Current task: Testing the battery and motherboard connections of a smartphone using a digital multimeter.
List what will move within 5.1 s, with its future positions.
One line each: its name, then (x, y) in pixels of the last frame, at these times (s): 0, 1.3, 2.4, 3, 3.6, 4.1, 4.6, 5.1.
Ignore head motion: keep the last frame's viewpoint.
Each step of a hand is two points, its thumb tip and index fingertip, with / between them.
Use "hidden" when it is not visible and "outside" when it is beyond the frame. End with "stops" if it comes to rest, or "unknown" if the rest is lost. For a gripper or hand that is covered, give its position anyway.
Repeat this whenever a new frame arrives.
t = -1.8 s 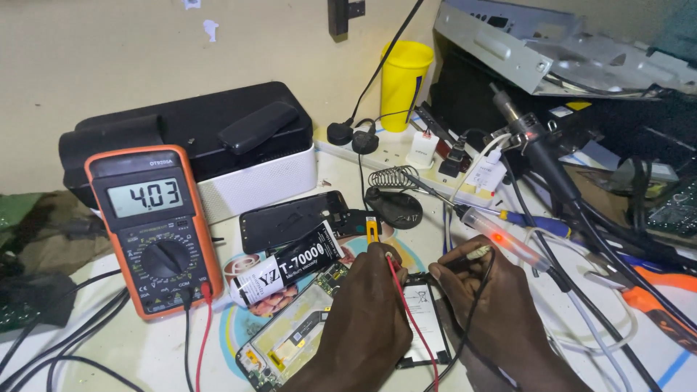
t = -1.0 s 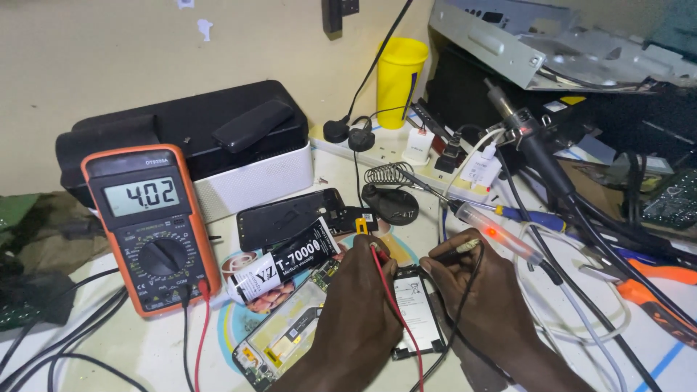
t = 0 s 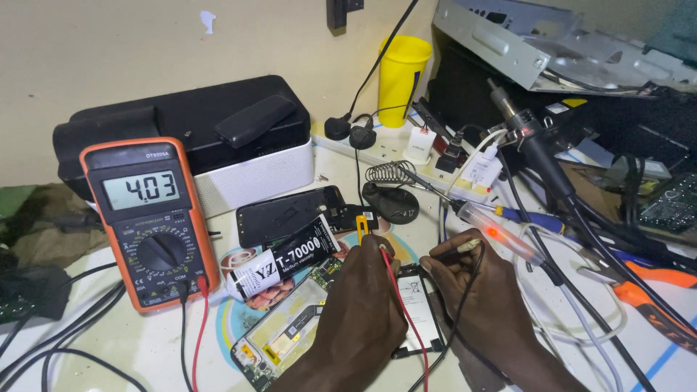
red multimeter probe: (383, 252) (371, 279) hidden (400, 291) (404, 285) (409, 279) (394, 336) (394, 336)
black multimeter probe: (448, 255) (413, 334) stops
soldering iron with clear handle: (490, 230) (490, 230) hidden hidden hidden (601, 287) (548, 256) (526, 241)
left hand: (382, 288)/(391, 269) (367, 288)/(392, 265) (409, 344)/(429, 316) (462, 353)/(467, 327) unknown
right hand: (425, 261)/(437, 257) (577, 319)/(540, 275) unknown

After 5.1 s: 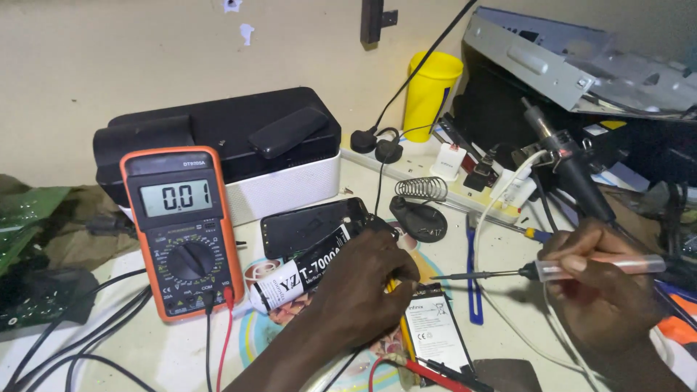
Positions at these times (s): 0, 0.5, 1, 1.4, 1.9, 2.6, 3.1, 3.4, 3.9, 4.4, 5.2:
soldering iron with clear handle: (570, 268) (556, 283) (554, 283) (553, 288) (551, 287) (564, 281) (562, 282) (561, 284) (585, 269) (569, 240) (513, 222)
left hand: (408, 284)/(412, 282) (415, 283)/(415, 285) (413, 273)/(411, 284) (413, 274)/(408, 281) (409, 274)/(401, 293) (407, 283)/(401, 281) (408, 274)/(401, 283) (410, 277)/(401, 284) (407, 253)/(408, 265) (407, 249)/(398, 272) (358, 275)/(391, 245)
right hand: (566, 259)/(571, 266) (552, 275)/(556, 272) (554, 277)/(547, 277) (546, 287)/(553, 275) (547, 283)/(538, 281) (565, 276)/(565, 274) (562, 276)/(559, 274) (560, 280)/(563, 275) (593, 263)/(580, 262) (557, 239)/(568, 227) (523, 351)/(483, 343)

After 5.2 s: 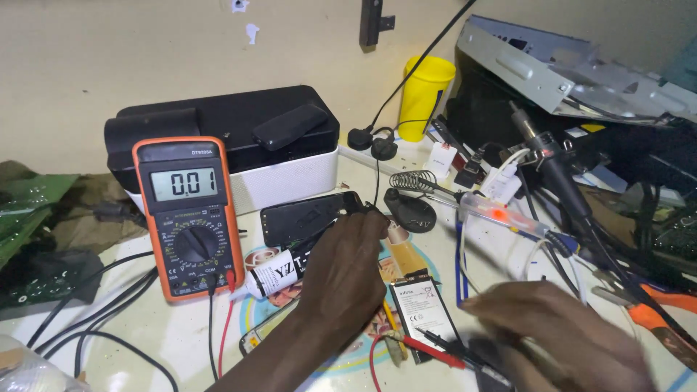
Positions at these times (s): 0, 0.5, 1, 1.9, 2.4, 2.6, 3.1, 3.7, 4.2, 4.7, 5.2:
phone battery: (425, 317) (415, 311) (422, 291) (416, 267) (418, 301) (418, 295) (418, 272) (414, 303) (406, 303) (400, 303) (401, 309)
left hand: (352, 260)/(384, 232) (359, 261)/(374, 254) (424, 293)/(404, 233) (410, 254)/(418, 249) (406, 251)/(404, 262) (404, 249)/(396, 250) (417, 269)/(402, 264) (422, 277)/(401, 254) (418, 275)/(403, 259) (411, 266)/(398, 257) (410, 268)/(393, 252)
right hand: (498, 321)/(464, 316) (433, 279)/(424, 278) (434, 247)/(431, 247) (431, 266)/(429, 251) (428, 269)/(422, 263) (429, 262)/(425, 257) (427, 256)/(429, 250) (431, 264)/(411, 261) (427, 268)/(416, 262) (420, 269)/(414, 263) (420, 268)/(403, 260)

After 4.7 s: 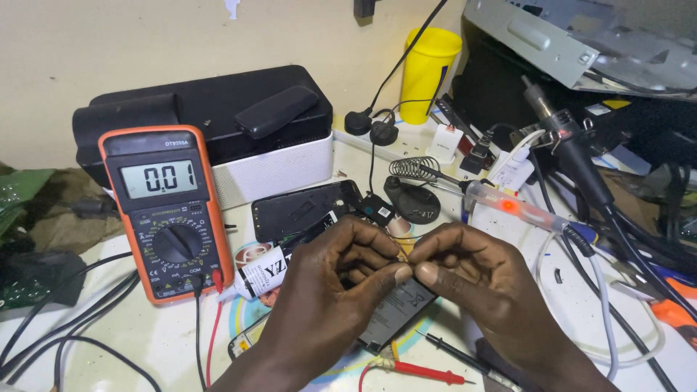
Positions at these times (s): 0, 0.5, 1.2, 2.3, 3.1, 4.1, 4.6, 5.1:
phone battery: (400, 308) (401, 314) (397, 298) (390, 313) (392, 282) (390, 306) (386, 300) (381, 306)
left hand: (411, 269)/(396, 258) (410, 270)/(391, 252) (410, 270)/(416, 249) (398, 258)/(397, 276) (383, 239)/(391, 242) (388, 255)/(382, 263) (395, 258)/(402, 255) (398, 260)/(405, 265)
right hand: (423, 271)/(416, 262) (422, 270)/(404, 260) (420, 261)/(422, 263) (422, 279)/(411, 280) (411, 262)/(415, 260) (408, 272)/(408, 263) (440, 241)/(422, 258) (417, 268)/(415, 269)

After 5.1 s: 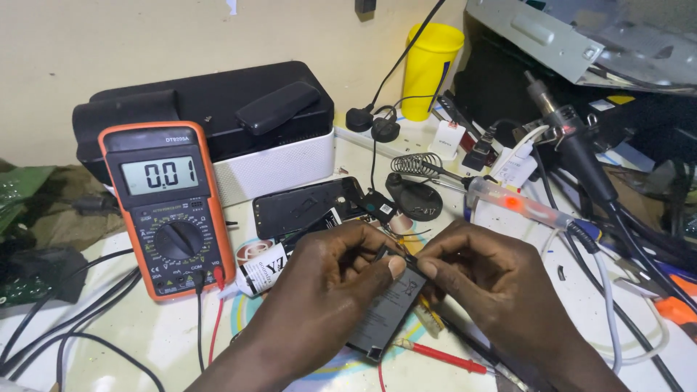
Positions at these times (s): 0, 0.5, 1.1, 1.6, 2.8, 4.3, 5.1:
black multimeter probe: (470, 343) (470, 343) (470, 343) (470, 343) (470, 343) hidden (445, 338)
phone battery: (386, 306) (377, 296) (387, 303) (389, 295) (390, 316) (408, 325) (411, 272)
left hand: (403, 259)/(410, 264) (383, 240)/(381, 257) (406, 262)/(412, 264) (382, 238)/(390, 250) (394, 260)/(395, 267) (415, 295)/(422, 255) (400, 267)/(410, 250)
right hand: (422, 267)/(420, 268) (418, 273)/(409, 262) (416, 270)/(417, 280) (422, 253)/(418, 263) (408, 267)/(412, 270) (421, 305)/(425, 286) (416, 376)/(419, 369)

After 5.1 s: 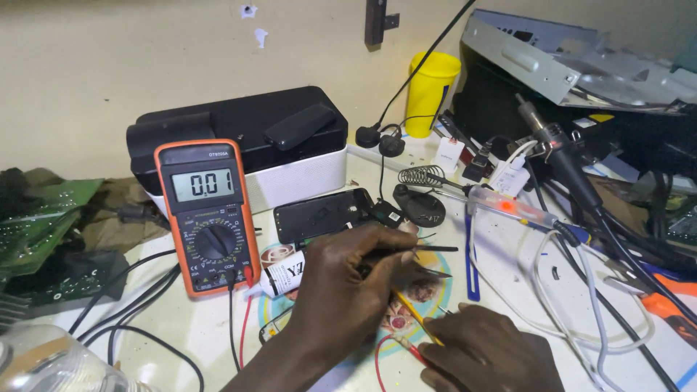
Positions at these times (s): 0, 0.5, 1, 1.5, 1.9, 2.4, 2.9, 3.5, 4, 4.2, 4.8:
red multimeter probe: (418, 354) (417, 363) (417, 373) (416, 383) (412, 338) (409, 283) (395, 271) (407, 284) stops
black multimeter probe: (449, 314) (479, 332) (503, 327) (473, 304) (435, 283) (457, 314) (467, 292) (462, 300) stops
yellow tweezers: (415, 316) (415, 316) (415, 316) (415, 316) (395, 328) (365, 348) hidden hidden hidden hidden hidden
left hand: (410, 256)/(418, 241) (417, 315)/(431, 309) (352, 276)/(383, 265) (437, 391)/(394, 383) (414, 347)/(407, 337) (407, 280)/(429, 265) (411, 280)/(415, 282) (423, 296)/(417, 297) stops
right hand: (424, 357)/(427, 350) (427, 387)/(435, 380) (494, 333)/(480, 306) (476, 319)/(456, 295) (434, 312)/(421, 289) (447, 315)/(433, 293) (452, 300)/(439, 285) (453, 303)/(452, 307) (452, 307)/(453, 312) stops

